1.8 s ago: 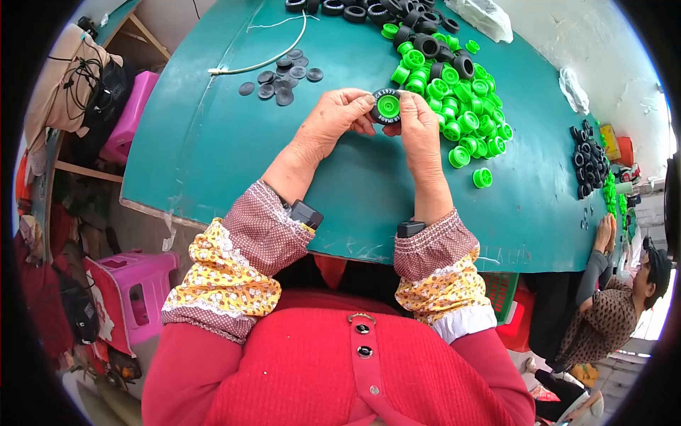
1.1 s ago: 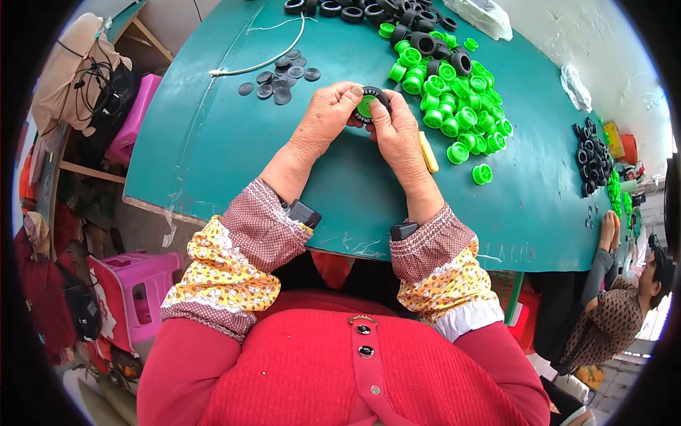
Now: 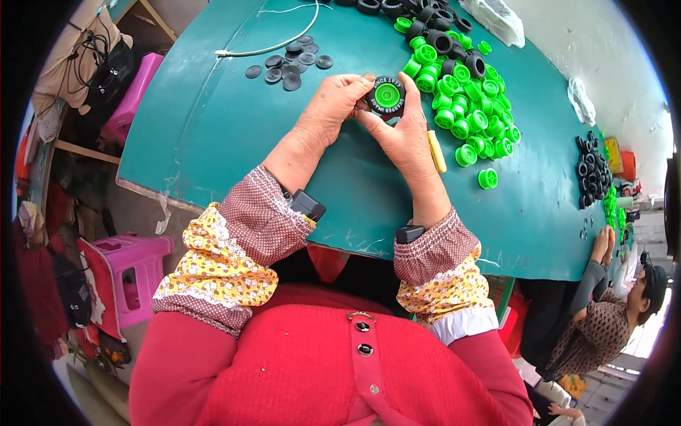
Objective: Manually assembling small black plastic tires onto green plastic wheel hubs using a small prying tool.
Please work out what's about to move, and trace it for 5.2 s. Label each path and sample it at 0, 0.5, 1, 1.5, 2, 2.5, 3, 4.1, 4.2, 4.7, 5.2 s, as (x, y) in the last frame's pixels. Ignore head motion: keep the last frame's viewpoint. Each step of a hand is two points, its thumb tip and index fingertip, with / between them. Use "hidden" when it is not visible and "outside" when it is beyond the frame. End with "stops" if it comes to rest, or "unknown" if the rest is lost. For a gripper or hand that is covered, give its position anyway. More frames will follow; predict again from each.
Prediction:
toy wheel with black tire and green hub: (386, 97) (381, 102) (374, 106) (352, 95) (358, 95) (348, 108) (345, 109) (351, 105) (341, 103) (354, 102) (347, 115)
left hand: (371, 74)/(377, 89) (378, 85)/(388, 93) (372, 91)/(372, 99) (365, 99)/(358, 90) (373, 99)/(362, 92) (362, 113)/(354, 107) (358, 113)/(352, 104) (366, 112)/(358, 98) (359, 106)/(350, 92) (356, 116)/(362, 88) (349, 132)/(359, 98)
right hand: (363, 112)/(396, 81) (359, 119)/(385, 80) (354, 125)/(379, 85) (603, 257)/(600, 103) (526, 206)/(517, 118) (542, 135)/(542, 85) (577, 146)/(575, 118) (614, 228)/(610, 205) (607, 220)/(603, 201) (596, 200)/(595, 181) (600, 256)/(609, 242)

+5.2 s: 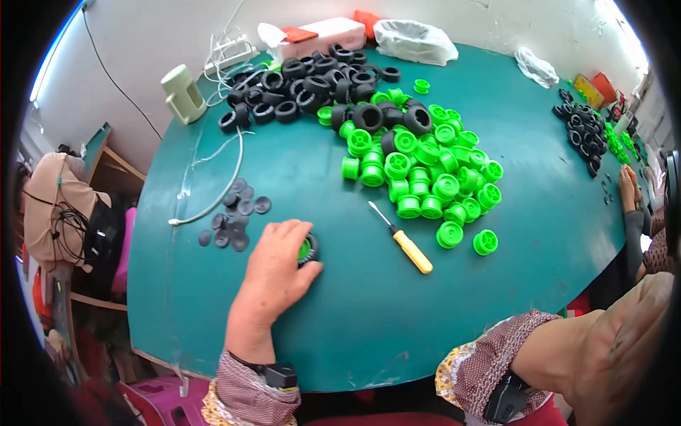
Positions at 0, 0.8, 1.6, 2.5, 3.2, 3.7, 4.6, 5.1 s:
toy wheel with black tire and green hub: (304, 249) (298, 222) (271, 229) (290, 229) (283, 229) (289, 238) (305, 235) (306, 231)
yellow-handled screwdriver: (401, 239) (401, 239) (341, 253) (336, 264) (342, 268) (343, 277) (320, 242) (323, 240)
left hand: (314, 264)/(308, 227) (315, 236)/(294, 196) (254, 217)/(281, 208) (308, 236)/(304, 206) (303, 236)/(298, 206) (303, 244)/(304, 215) (319, 237)/(309, 217) (319, 238)/(313, 211)
right hand: (637, 269)/(643, 240) (400, 238)/(403, 214) (321, 243)/(314, 220) (318, 240)/(306, 215) (320, 247)/(304, 216) (318, 252)/(295, 235) (319, 241)/(308, 212) (324, 240)/(314, 220)

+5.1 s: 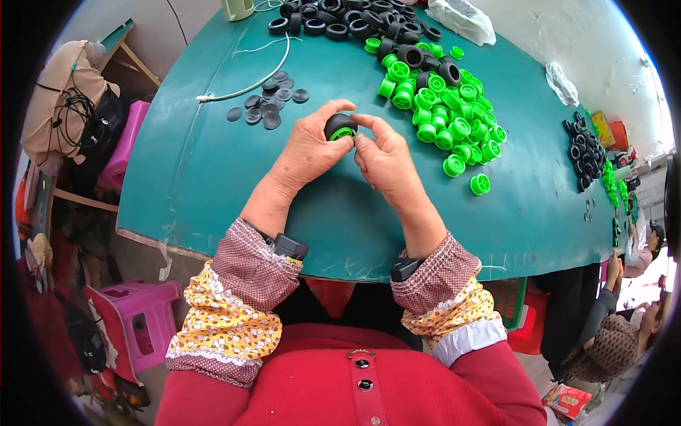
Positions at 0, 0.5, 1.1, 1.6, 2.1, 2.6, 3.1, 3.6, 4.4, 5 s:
toy wheel with black tire and green hub: (340, 128) (339, 126) (340, 126) (339, 126) (340, 128) (342, 129) (291, 104) (345, 124) (355, 132) (366, 139)
yellow-handled screwdriver: (355, 138) (357, 136) (356, 134) (356, 132) (356, 133) (358, 133) (366, 126) (384, 138) (422, 167) (422, 167)
left hand: (351, 136)/(352, 113) (353, 138)/(351, 119) (352, 133)/(348, 113) (351, 134)/(347, 112) (349, 135)/(349, 115) (354, 136)/(352, 110) (300, 94)/(305, 97) (337, 112)/(345, 111) (369, 142)/(369, 148) (379, 153)/(382, 146)
right hand: (355, 139)/(348, 121) (359, 137)/(355, 120) (358, 138)/(354, 120) (359, 137)/(357, 120) (356, 138)/(354, 121) (358, 136)/(359, 117) (374, 142)/(371, 127) (366, 123)/(366, 116) (374, 119)/(350, 122) (384, 120)/(362, 126)

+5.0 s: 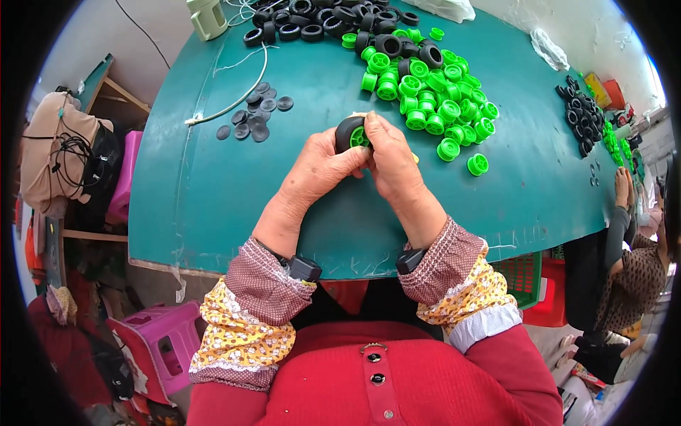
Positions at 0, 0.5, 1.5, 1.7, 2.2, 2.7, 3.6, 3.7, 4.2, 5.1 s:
toy wheel with black tire and green hub: (354, 136) (351, 138) (343, 138) (334, 127) (343, 138) (351, 139) (342, 133) (338, 130) (346, 138) (323, 137)
left hand: (368, 148)/(371, 141) (364, 151)/(361, 151) (361, 148)/(359, 148) (350, 129)/(354, 132) (352, 140)/(357, 140) (369, 149)/(365, 147) (350, 130)/(352, 134) (352, 136)/(353, 136) (365, 151)/(360, 147) (297, 105)/(344, 117)
right hand: (369, 114)/(349, 124) (345, 127)/(338, 127) (345, 120)/(332, 131) (355, 112)/(336, 116) (356, 117)/(340, 122) (360, 113)/(340, 126) (357, 114)/(343, 118) (352, 118)/(336, 122) (357, 116)/(335, 126) (324, 167)/(326, 119)

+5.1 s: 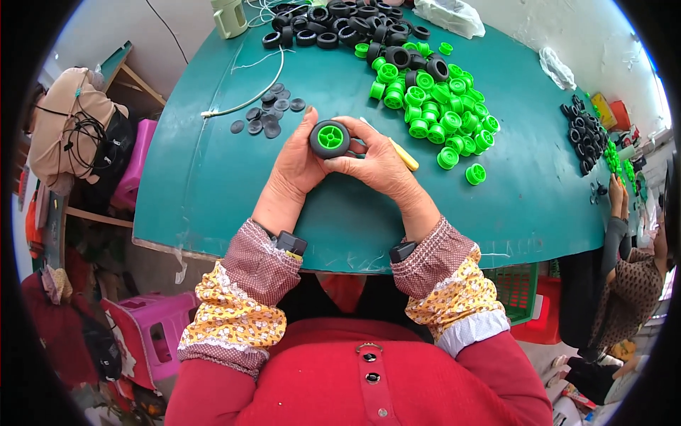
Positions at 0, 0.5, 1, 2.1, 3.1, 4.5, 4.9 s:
toy wheel with black tire and green hub: (330, 138) (320, 142) (347, 129) (351, 140) (359, 131) (354, 137) (352, 140)
left hand: (308, 107)/(351, 122) (311, 114)/(320, 121) (334, 113)/(349, 122) (348, 139)/(344, 113) (334, 123)/(347, 133) (335, 122)/(349, 126) (357, 136)/(364, 135)
right hand: (328, 165)/(333, 122) (323, 173)/(331, 120) (331, 156)/(350, 119) (336, 161)/(347, 126) (331, 146)/(374, 103) (331, 157)/(353, 118) (332, 163)/(352, 120)

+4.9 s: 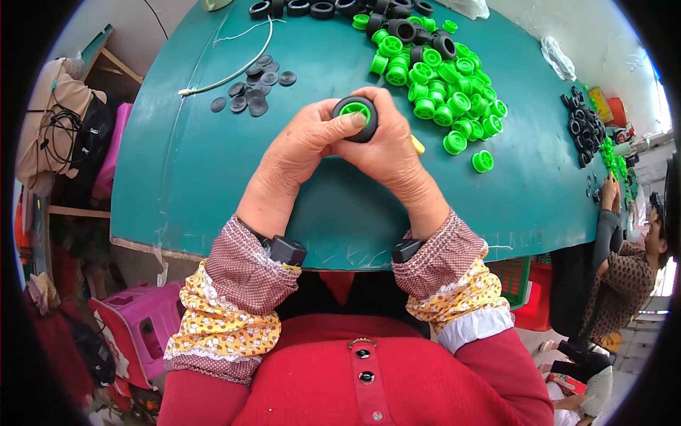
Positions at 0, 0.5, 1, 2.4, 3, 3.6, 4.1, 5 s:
toy wheel with black tire and green hub: (354, 118) (364, 114) (354, 115) (361, 110) (357, 114) (337, 122) (335, 114) (343, 110)
left hand: (362, 114)/(367, 113) (364, 119)/(369, 112) (337, 91)/(354, 103) (356, 115)/(365, 112) (344, 109)/(359, 118) (322, 87)/(337, 95) (316, 82)/(340, 98) (343, 99)/(343, 104)
right hand: (331, 145)/(355, 96) (343, 135)/(361, 94) (337, 149)/(357, 85) (335, 134)/(361, 93) (333, 138)/(351, 99) (320, 151)/(335, 102) (327, 141)/(338, 100) (349, 113)/(345, 105)

